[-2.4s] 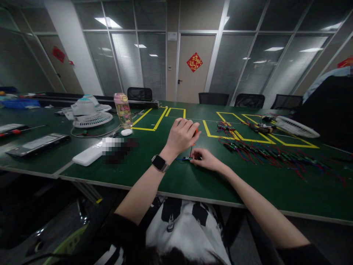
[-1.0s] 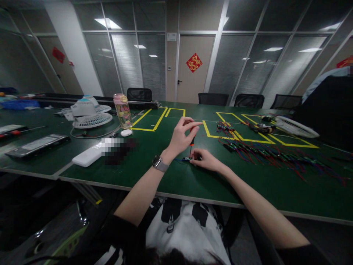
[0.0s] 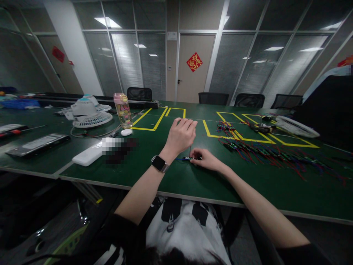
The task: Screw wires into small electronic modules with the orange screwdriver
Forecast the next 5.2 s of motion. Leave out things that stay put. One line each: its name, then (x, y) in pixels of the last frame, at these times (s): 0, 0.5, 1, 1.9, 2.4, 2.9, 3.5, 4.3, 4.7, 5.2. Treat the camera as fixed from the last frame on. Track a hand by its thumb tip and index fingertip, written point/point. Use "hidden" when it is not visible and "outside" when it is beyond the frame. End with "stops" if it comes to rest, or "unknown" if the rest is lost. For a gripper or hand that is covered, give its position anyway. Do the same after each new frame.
left hand: (195, 130)/(198, 123) (197, 128)/(203, 122) (200, 129)/(201, 123) (197, 126)/(204, 122) (202, 131)/(204, 125) (202, 130)/(207, 124) (200, 128)/(205, 122) (202, 129)/(206, 124) (201, 129)/(204, 124) (200, 128)/(207, 123)

